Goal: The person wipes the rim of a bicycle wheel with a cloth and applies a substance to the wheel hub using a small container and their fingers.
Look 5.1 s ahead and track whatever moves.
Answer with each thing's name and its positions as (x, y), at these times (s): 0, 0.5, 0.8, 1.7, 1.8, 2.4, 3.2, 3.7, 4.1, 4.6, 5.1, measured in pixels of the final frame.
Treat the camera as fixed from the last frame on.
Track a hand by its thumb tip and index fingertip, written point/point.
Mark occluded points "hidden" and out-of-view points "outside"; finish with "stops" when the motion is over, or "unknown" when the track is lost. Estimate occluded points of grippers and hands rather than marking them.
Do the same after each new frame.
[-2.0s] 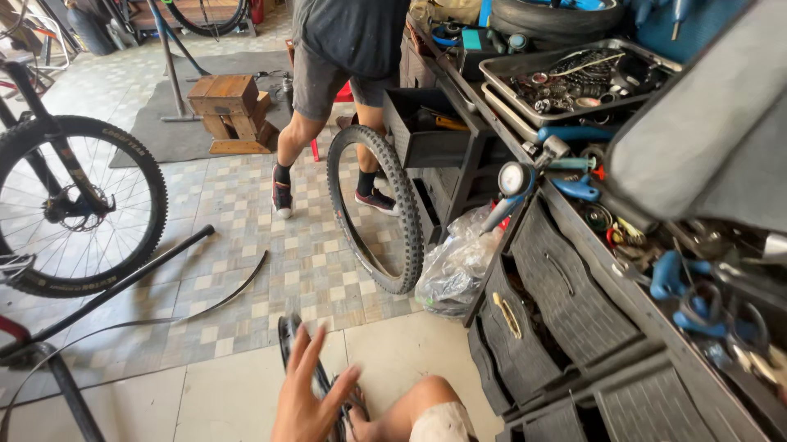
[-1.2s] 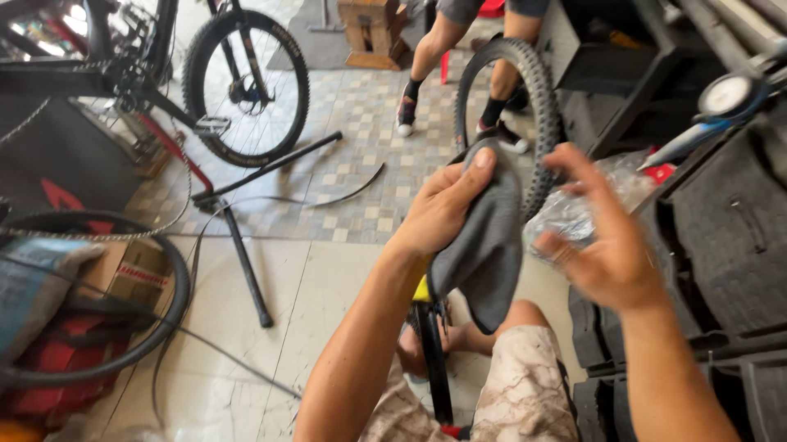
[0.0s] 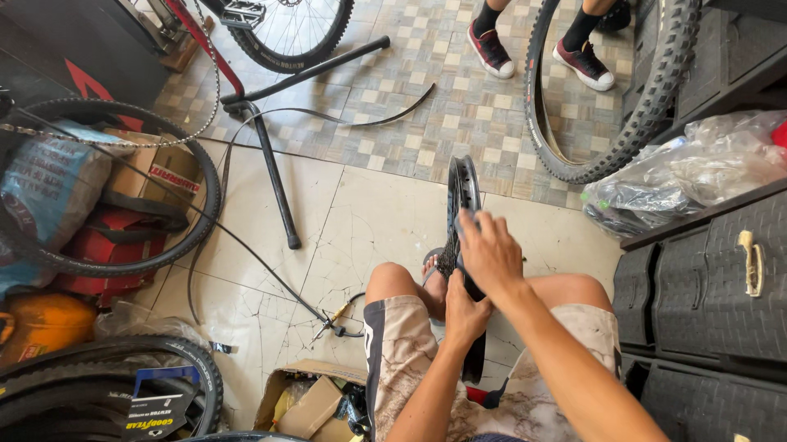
gray and yellow cloth: (467, 246) (481, 224) (490, 321) (469, 260) (480, 316) (470, 199) (507, 306) (484, 248) (507, 366) (487, 220) (498, 340)
black bicycle wheel without a tire: (465, 264) (469, 266) (470, 266) (465, 266) (465, 265) (472, 271) (484, 264) (482, 273) stops
left hand: (494, 288)/(472, 272) (495, 298)/(476, 273) (496, 297)/(476, 274) (497, 302)/(479, 275) (492, 299)/(479, 275) (506, 323)/(478, 286) (474, 236)/(485, 238) (476, 245)/(486, 243) (482, 241)/(495, 244) (483, 247)/(493, 247) (488, 244)/(499, 250)
right hand: (461, 238)/(462, 212) (477, 224)/(483, 206) (488, 317)/(480, 301) (473, 245)/(478, 239) (476, 291)/(478, 284) (470, 203)/(475, 190) (508, 296)/(511, 281) (486, 247)/(495, 243) (508, 355)/(516, 348) (492, 213)/(500, 193) (502, 330)/(511, 323)

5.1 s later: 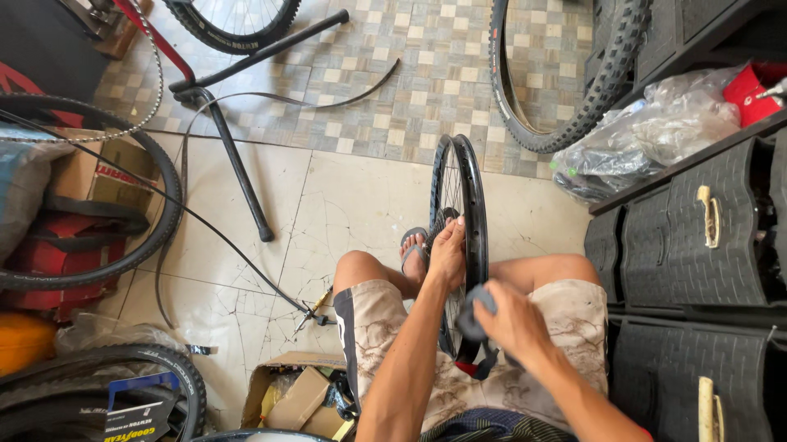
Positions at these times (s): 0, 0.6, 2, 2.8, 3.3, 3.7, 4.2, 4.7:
gray and yellow cloth: (475, 313) (468, 317) (480, 279) (458, 157) (523, 273) (540, 280) (484, 212) (528, 342)
left hand: (459, 221)/(470, 226) (461, 219)/(470, 226) (456, 220)/(469, 222) (447, 232)/(458, 232) (426, 211)/(436, 212) (466, 173)/(482, 190) (446, 213)/(469, 214) (448, 214)/(465, 223)
right hand: (478, 303)/(486, 295) (470, 318)/(470, 300) (482, 287)/(482, 268) (458, 152)/(459, 130) (522, 271)/(518, 261) (537, 274)/(536, 260) (485, 208)/(489, 190) (521, 336)/(514, 334)

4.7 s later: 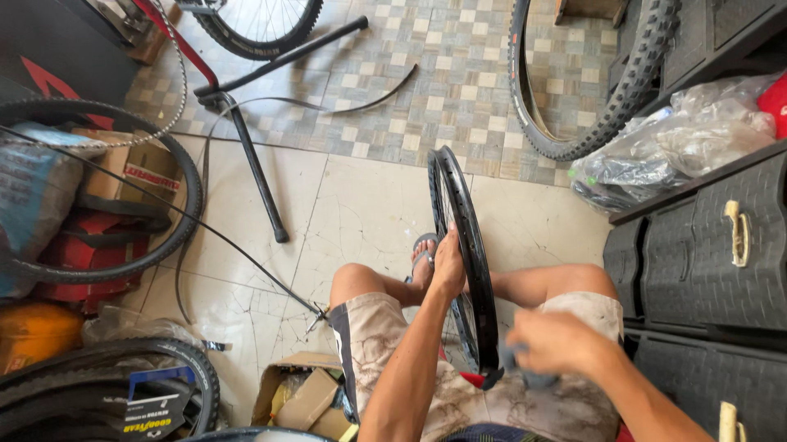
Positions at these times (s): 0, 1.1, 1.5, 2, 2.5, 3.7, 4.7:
gray and yellow cloth: (526, 361) (552, 304) (504, 331) (580, 249) (453, 255) (494, 375) (444, 198)
left hand: (451, 224)/(468, 233) (452, 227)/(462, 234) (468, 258)/(473, 246) (403, 331)/(346, 298) (382, 263)/(340, 253) (434, 167)/(447, 173) (451, 241)/(468, 248)
right hand: (519, 354)/(512, 351) (562, 274)/(539, 271) (506, 349)/(510, 316) (576, 239)/(594, 221) (455, 275)/(456, 253) (496, 380)/(489, 351) (447, 210)/(447, 201)

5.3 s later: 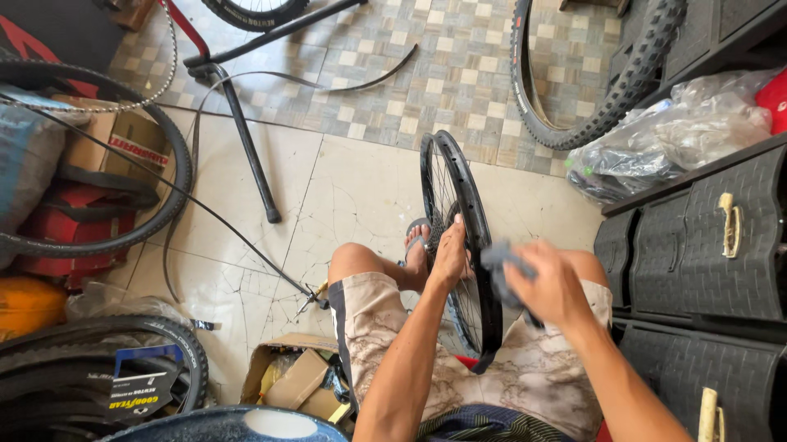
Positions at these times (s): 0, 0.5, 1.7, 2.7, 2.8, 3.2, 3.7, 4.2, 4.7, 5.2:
gray and yellow cloth: (504, 273) (483, 317) (485, 346) (468, 168) (473, 196) (484, 345) (450, 149) (464, 176) (474, 249) (480, 209)
left hand: (458, 215)/(473, 235) (451, 223)/(471, 235) (434, 170)/(446, 174) (469, 231)/(481, 250) (468, 230)/(482, 243) (463, 219)/(478, 224) (448, 233)/(465, 245) (463, 240)/(476, 259) (462, 243)/(477, 257) (472, 244)/(485, 254)
right hand: (509, 270)/(508, 253) (483, 314)/(489, 305) (486, 345)/(480, 326) (468, 160)/(472, 149) (473, 200)/(476, 185) (485, 339)/(482, 324) (448, 150)/(454, 139) (464, 188)/(464, 175) (472, 242)/(471, 238) (479, 225)/(482, 204)

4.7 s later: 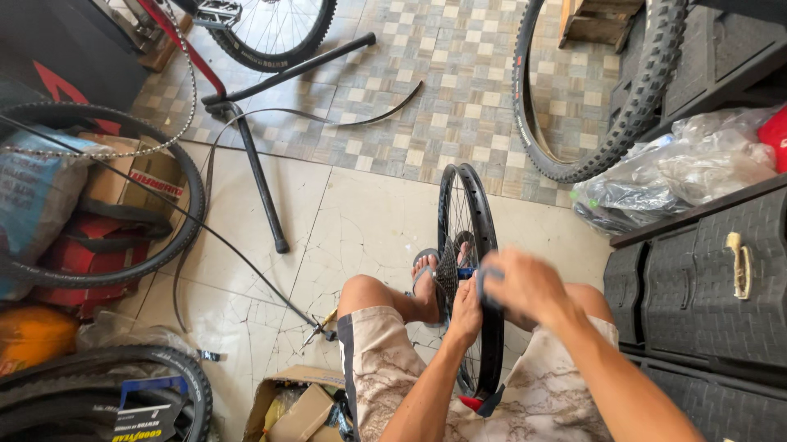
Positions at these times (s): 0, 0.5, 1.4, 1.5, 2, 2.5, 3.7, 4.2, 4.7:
gray and yellow cloth: (488, 285) (494, 243) (569, 367) (572, 362) (541, 314) (507, 193) (486, 185) (494, 293) (522, 392)
black bicycle wheel without a tire: (470, 277) (477, 272) (476, 276) (474, 272) (482, 256) (481, 275) (478, 278) (478, 274) (479, 272)
left hand: (475, 275)/(491, 290) (485, 276)/(498, 287) (463, 180)/(483, 193) (457, 179)/(478, 194) (477, 216)/(504, 239) (488, 263)/(495, 289) (470, 261)/(481, 253) (472, 256)/(479, 267) (469, 182)/(487, 192)
right hand: (486, 278)/(485, 273) (493, 260)/(495, 238) (589, 340)/(562, 325) (592, 333)/(564, 320) (531, 315)/(537, 300) (507, 190)/(517, 178) (483, 186)/(490, 174) (492, 301)/(494, 279) (523, 396)/(513, 373)

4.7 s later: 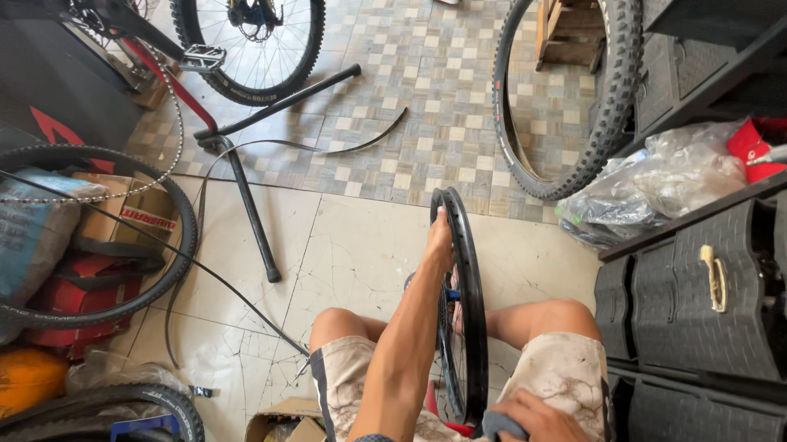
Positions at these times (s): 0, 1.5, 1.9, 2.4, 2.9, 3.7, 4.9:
gray and yellow cloth: (500, 426) (473, 343) (481, 372) (447, 218) (485, 375) (467, 207) (496, 336)
left hand: (442, 211)/(461, 220) (445, 270)/(464, 282) (444, 277)/(470, 287) (453, 287)/(472, 304) (426, 234)/(439, 233) (457, 290)/(471, 313) (474, 302)/(479, 330)
right hand: (501, 430)/(491, 407) (472, 364)/(473, 341) (486, 381)/(483, 370) (447, 214)/(444, 206) (488, 397)/(480, 356) (465, 206)/(469, 194) (496, 332)/(500, 317)

